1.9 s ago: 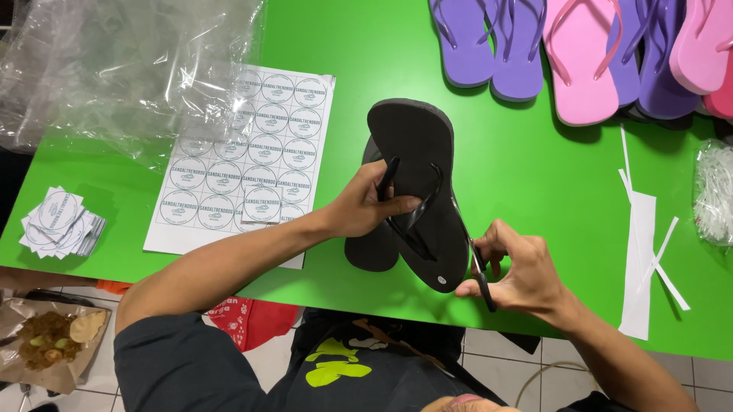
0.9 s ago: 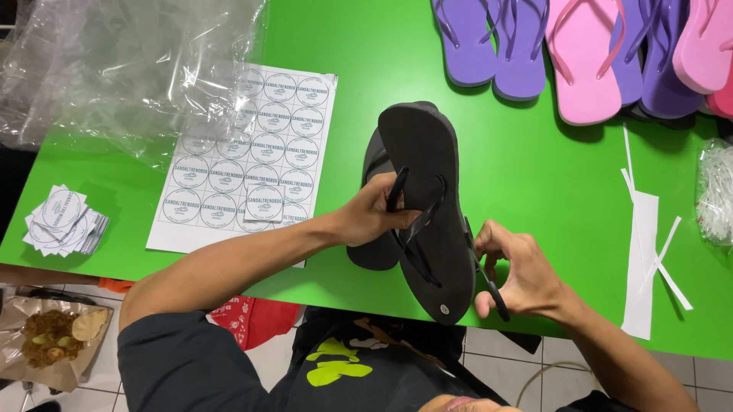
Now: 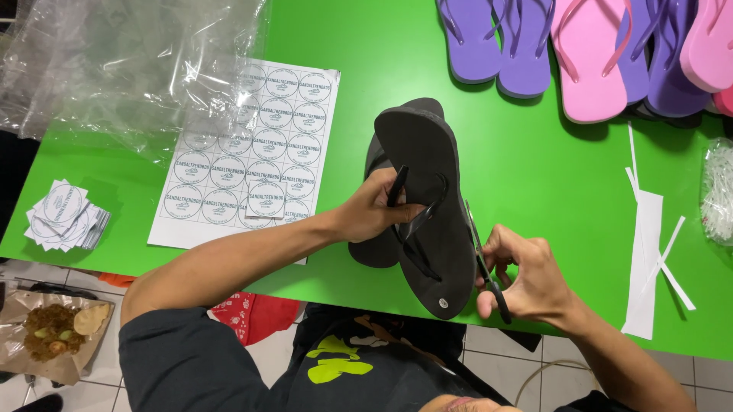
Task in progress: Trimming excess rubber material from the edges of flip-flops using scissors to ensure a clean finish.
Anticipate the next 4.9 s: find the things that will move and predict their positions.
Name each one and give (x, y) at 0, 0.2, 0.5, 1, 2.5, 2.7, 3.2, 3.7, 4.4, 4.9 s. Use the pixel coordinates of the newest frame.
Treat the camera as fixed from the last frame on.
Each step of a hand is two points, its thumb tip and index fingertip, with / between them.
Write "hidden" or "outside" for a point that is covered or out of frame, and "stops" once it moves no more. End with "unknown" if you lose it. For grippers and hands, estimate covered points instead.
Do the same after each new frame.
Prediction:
black flip-flop with white sticker: (427, 209) (422, 205) (419, 201) (415, 201) (430, 205) (426, 217) (415, 237) (418, 244) stops
black-handled scissors: (483, 268) (485, 258) (485, 253) (486, 256) (494, 254) (494, 259) (476, 255) stops
left hand: (431, 207)/(428, 200) (427, 201)/(411, 204) (434, 196)/(410, 204) (428, 190)/(405, 202) (431, 206)/(437, 191) (428, 199)/(437, 170) (421, 199)/(424, 182) (425, 207)/(417, 195) stops
right hand: (472, 317)/(480, 262) (470, 304)/(490, 257) (467, 286)/(491, 251) (467, 287)/(492, 255) (469, 269)/(484, 264) (472, 277)/(483, 265) (461, 267)/(482, 251) (461, 260)/(479, 250) (460, 265)/(478, 250) (459, 269)/(479, 252)

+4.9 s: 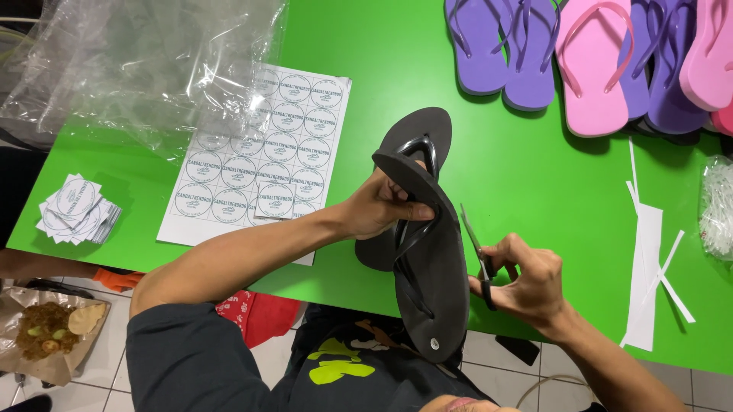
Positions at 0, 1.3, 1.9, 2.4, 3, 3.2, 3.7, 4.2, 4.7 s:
black flip-flop with white sticker: (429, 248) (433, 254) (431, 255) (438, 243) (434, 262) (436, 266) (435, 266) (432, 267) (430, 267)
left hand: (432, 214)/(430, 199) (435, 221)/(445, 192) (434, 224)/(445, 198) (438, 213)/(456, 184) (439, 218)/(430, 202) (444, 222)/(433, 206) (442, 222)/(440, 204) (442, 227)/(445, 206) (440, 232)/(448, 209)

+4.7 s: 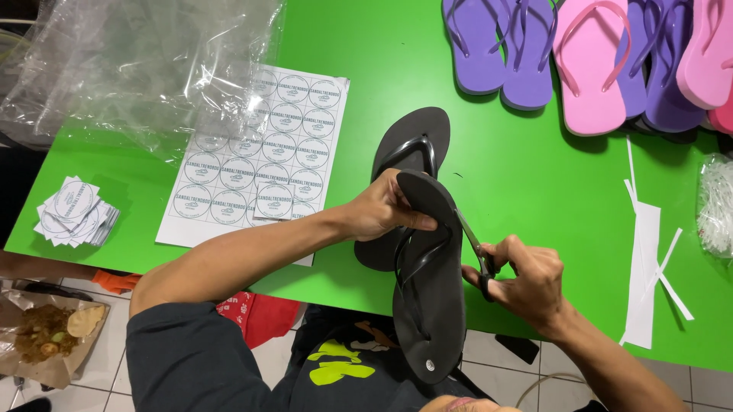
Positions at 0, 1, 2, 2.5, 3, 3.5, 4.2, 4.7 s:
black flip-flop with white sticker: (429, 268) (431, 272) (433, 268) (415, 269) (396, 276) stops
black-handled scissors: (480, 255) (480, 253) (485, 255) (503, 267) (511, 283) (499, 281) (507, 284) (508, 286)
left hand: (440, 233)/(447, 209) (450, 238)/(456, 216) (448, 223)/(449, 209) (444, 241)/(457, 227) (435, 246)/(448, 238) (442, 249)/(453, 241) (443, 253)/(449, 247) (443, 254)/(448, 250)
right hand: (467, 265)/(490, 258) (466, 264)/(487, 257) (469, 259)/(489, 256) (481, 281)/(505, 266) (496, 310)/(527, 289) (480, 305)/(515, 284) (493, 317)/(521, 288) (493, 315)/(517, 288)

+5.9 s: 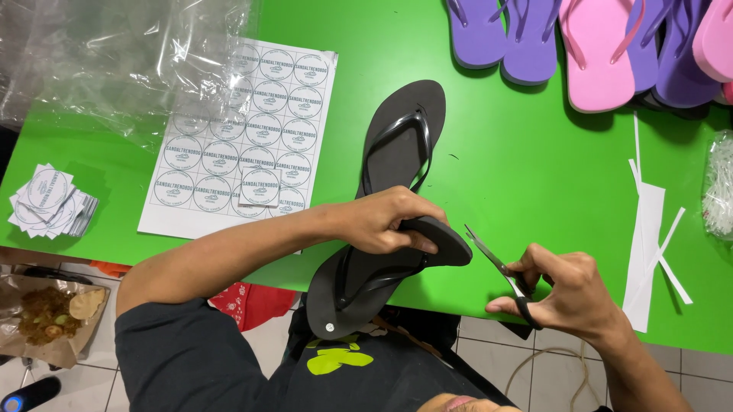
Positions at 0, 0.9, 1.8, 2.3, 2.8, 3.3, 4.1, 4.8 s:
black flip-flop with white sticker: (381, 268) (382, 269) (402, 290) (404, 250) (403, 229) (402, 230) (423, 245) (427, 199)
black-handled scissors: (506, 272) (507, 272) (526, 280) (520, 287) (518, 282) (518, 281) (522, 271) (598, 272)
left hand: (435, 249)/(440, 242) (436, 249)/(440, 244) (449, 278)/(444, 272) (401, 235)/(421, 243) (420, 219)/(435, 229) (417, 219)/(438, 230) (445, 246)/(452, 231) (446, 327)/(449, 255)
right hand: (493, 315)/(523, 281) (495, 311)/(516, 277) (500, 313)/(521, 278) (507, 327)/(538, 285) (497, 312)/(542, 284) (497, 306)/(539, 284) (490, 281)/(505, 253) (538, 272)/(541, 270)

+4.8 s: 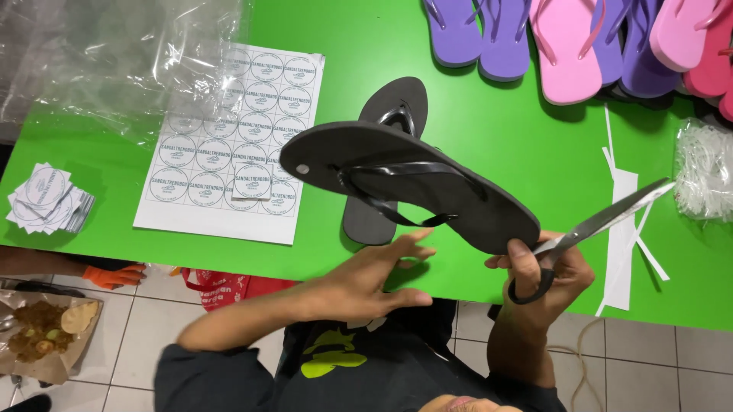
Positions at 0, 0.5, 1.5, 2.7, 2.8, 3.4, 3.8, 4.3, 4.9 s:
black flip-flop with white sticker: (410, 183) (359, 183) (352, 191) (346, 193) (348, 192) (347, 191) (338, 190) (336, 186) (343, 167)
black-handled scissors: (569, 240) (486, 247) (457, 282) (467, 284) (466, 285) (468, 288) (468, 292) (466, 294) (456, 296)
left hand: (431, 299)/(432, 235) (413, 220)/(416, 206) (421, 229)/(419, 204) (423, 233)/(421, 221) (425, 233)/(424, 222) (425, 237)/(422, 222) (419, 241)/(412, 219) (417, 242)/(413, 222) (422, 236)/(410, 204)
right hand: (515, 244)/(519, 244) (444, 274)/(459, 243) (428, 306)/(459, 288) (436, 307)/(471, 286) (435, 308)/(469, 289) (438, 315)/(470, 291) (441, 315)/(475, 300) (442, 326)/(472, 299) (424, 315)/(461, 298)

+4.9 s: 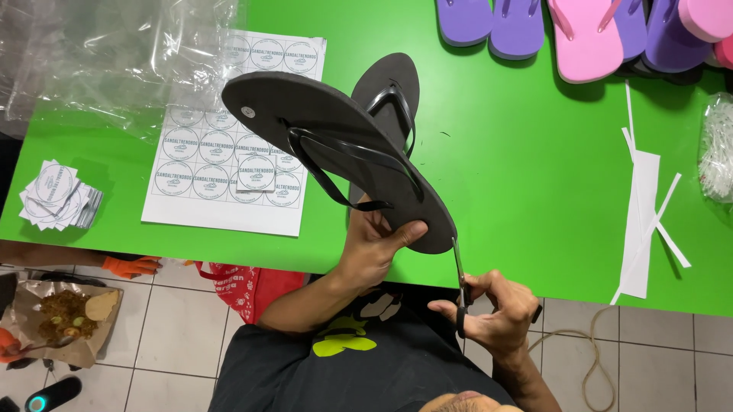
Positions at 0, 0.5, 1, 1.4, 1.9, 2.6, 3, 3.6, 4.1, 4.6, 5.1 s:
black flip-flop with white sticker: (344, 154) (343, 157) (341, 158) (348, 156) (352, 157) (354, 160) (360, 162) (360, 162) (361, 163) stops
left hand: (425, 225)/(414, 192) (425, 227)/(413, 197) (424, 230)/(410, 193) (425, 233)/(414, 198) (427, 232)/(416, 199) (427, 236)/(418, 204) (430, 238)/(424, 208) stops
right hand: (429, 304)/(467, 287) (431, 299)/(469, 282) (441, 308)/(476, 285) (436, 298)/(471, 291) (439, 306)/(475, 290) (441, 307)/(473, 291) (442, 320)/(474, 293) (443, 322)/(471, 292) (441, 325)/(473, 289) (444, 310)/(475, 286) (441, 313)/(474, 295)

